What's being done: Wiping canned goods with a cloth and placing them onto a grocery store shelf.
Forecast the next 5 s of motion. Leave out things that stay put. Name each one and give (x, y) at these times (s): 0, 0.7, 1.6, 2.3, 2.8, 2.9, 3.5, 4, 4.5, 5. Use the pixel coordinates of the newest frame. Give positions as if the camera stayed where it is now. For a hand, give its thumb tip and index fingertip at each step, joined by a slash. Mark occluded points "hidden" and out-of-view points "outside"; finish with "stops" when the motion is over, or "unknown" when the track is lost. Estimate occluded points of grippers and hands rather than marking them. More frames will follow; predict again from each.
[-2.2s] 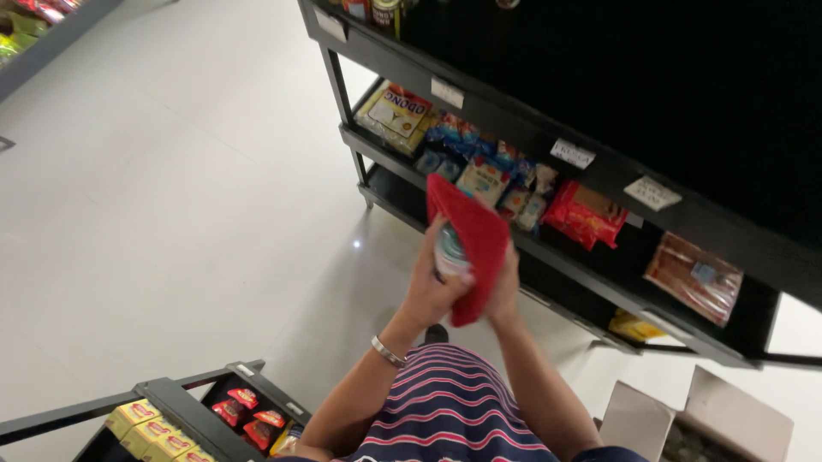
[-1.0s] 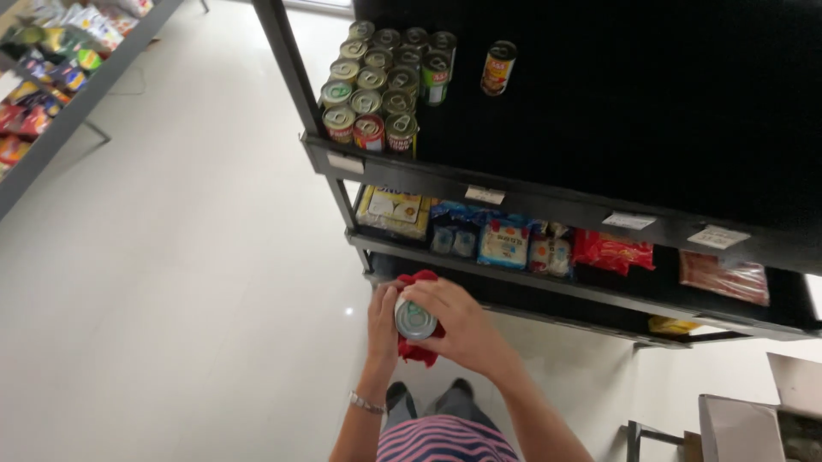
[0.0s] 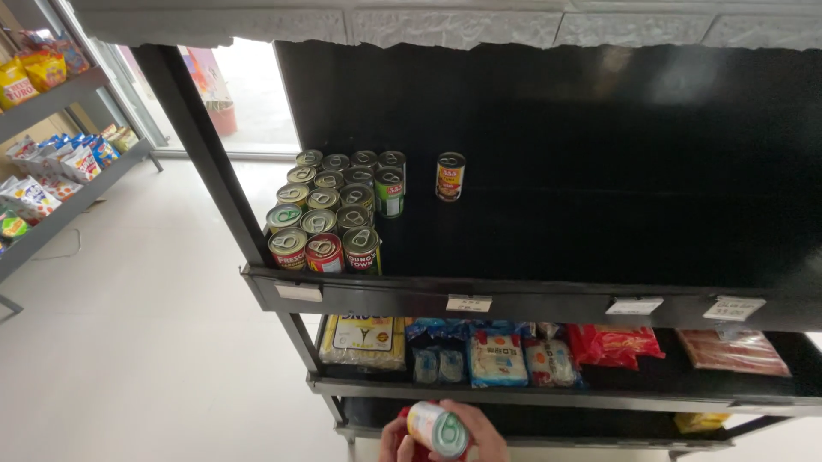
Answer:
red cloth: (414, 443) (409, 309) outside outside outside outside outside outside outside outside
white can with teal lid: (437, 429) (403, 218) (427, 216) stops
left hand: (405, 433)/(407, 415) (425, 282)/(424, 258) (796, 461)/outside outside outside outside outside outside outside outside
right hand: (435, 448)/(446, 400) (400, 223)/(416, 197) outside/(714, 442) outside outside outside outside outside outside outside

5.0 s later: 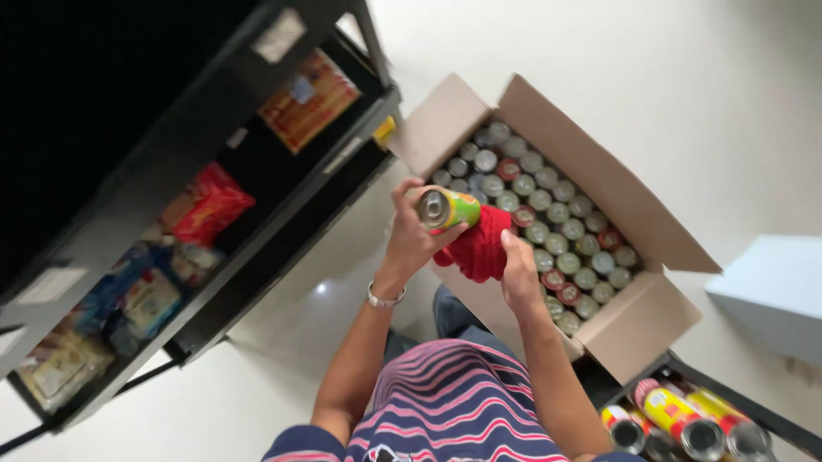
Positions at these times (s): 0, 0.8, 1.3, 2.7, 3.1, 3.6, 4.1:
red cloth: (478, 244) outside outside outside outside outside outside
green can with yellow band: (447, 209) outside outside outside outside outside outside
left hand: (464, 229)/(424, 184) outside outside outside outside outside outside
right hand: (506, 232)/(483, 227) outside outside outside outside outside outside

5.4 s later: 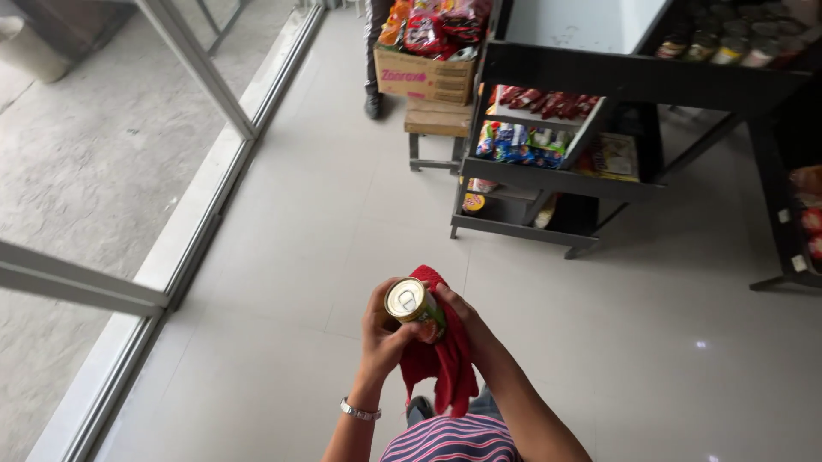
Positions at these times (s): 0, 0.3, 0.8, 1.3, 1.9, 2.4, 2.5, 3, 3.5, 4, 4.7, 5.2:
red cloth: (443, 349) (504, 336) (641, 314) (711, 335) (628, 410) outside outside outside outside outside outside outside
green can with yellow band: (414, 307) (501, 307) (629, 310) (647, 336) (608, 428) outside outside outside outside outside outside outside
left hand: (423, 323)/(403, 281) (511, 330)/(491, 280) (629, 327)/(619, 279) (658, 331)/(645, 297) (615, 431)/(592, 392) outside outside outside outside outside outside outside
right hand: (443, 285)/(420, 292) (521, 280)/(503, 277) (654, 332)/(638, 290) (712, 367)/(697, 313) (672, 408)/(619, 388) (540, 444)/(506, 426) (546, 452)/(510, 447) outside outside outside outside outside

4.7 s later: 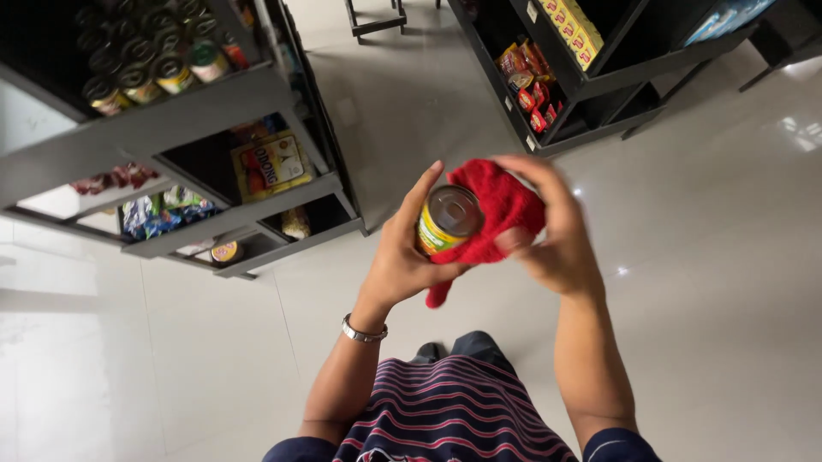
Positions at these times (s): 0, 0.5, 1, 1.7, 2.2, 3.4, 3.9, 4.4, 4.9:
red cloth: (495, 216) (571, 25) outside outside outside outside outside outside outside
green can with yellow band: (448, 219) (548, 20) outside outside outside outside outside outside hidden
left hand: (469, 259)/(432, 163) (553, 75)/outside (468, 14)/outside outside outside/(283, 5) outside outside outside outside
right hand: (527, 215)/(528, 162) (559, 51)/(550, 3) outside outside outside (194, 12)/outside outside outside outside

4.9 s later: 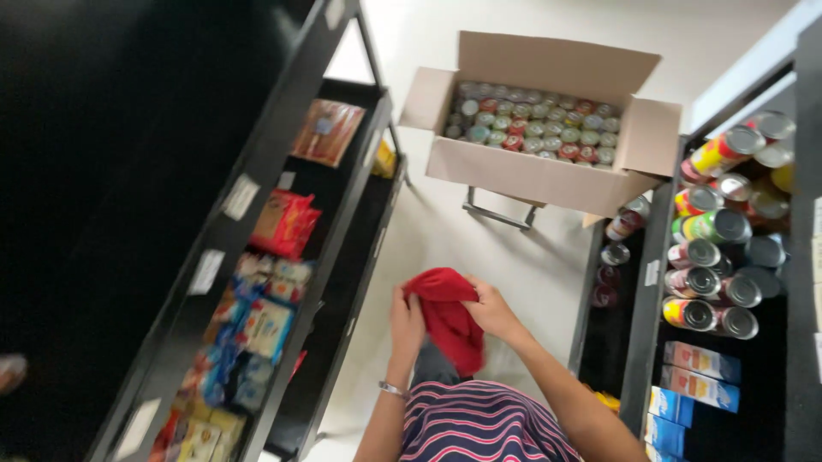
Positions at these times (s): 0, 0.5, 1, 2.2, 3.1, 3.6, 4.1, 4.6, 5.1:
red cloth: (447, 314) (464, 183) (514, 96) (502, 111) outside (512, 21) outside outside outside
green can with silver lid: hidden hidden hidden (467, 77) (500, 5) (514, 7) outside outside outside
left hand: (412, 292)/(413, 282) (446, 151)/(447, 151) (475, 110)/(469, 103) (470, 82)/(460, 76) (506, 15)/outside outside outside/(533, 4) outside outside
right hand: (461, 300)/(451, 280) (496, 148)/(471, 154) (518, 82)/(519, 81) (507, 113)/(499, 113) outside (538, 16)/(520, 29) outside/(534, 5) outside outside

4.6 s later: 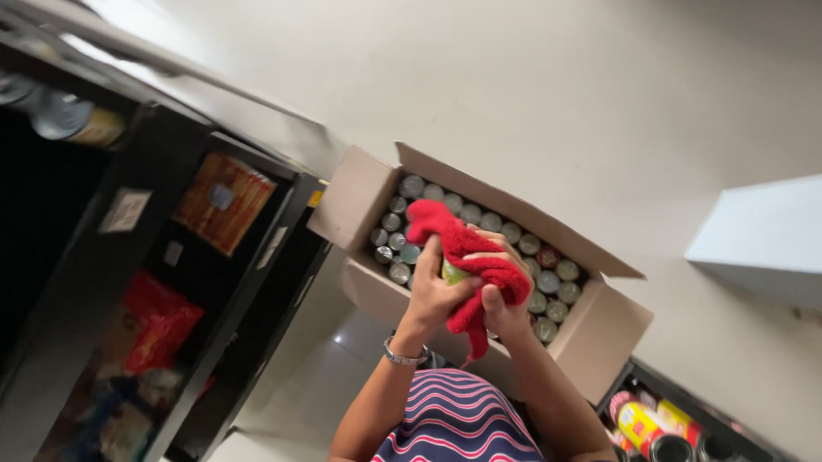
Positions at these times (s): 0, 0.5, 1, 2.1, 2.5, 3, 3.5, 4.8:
red cloth: (469, 263) (442, 279) (472, 217) outside outside outside outside outside
green can with silver lid: (455, 271) (420, 286) (447, 239) outside outside outside outside outside
left hand: (479, 281)/(467, 239) (439, 283)/(437, 237) (473, 259)/(434, 199) outside outside outside outside outside
right hand: (488, 292)/(467, 259) (434, 296)/(428, 265) (487, 210)/(473, 199) outside outside outside outside outside

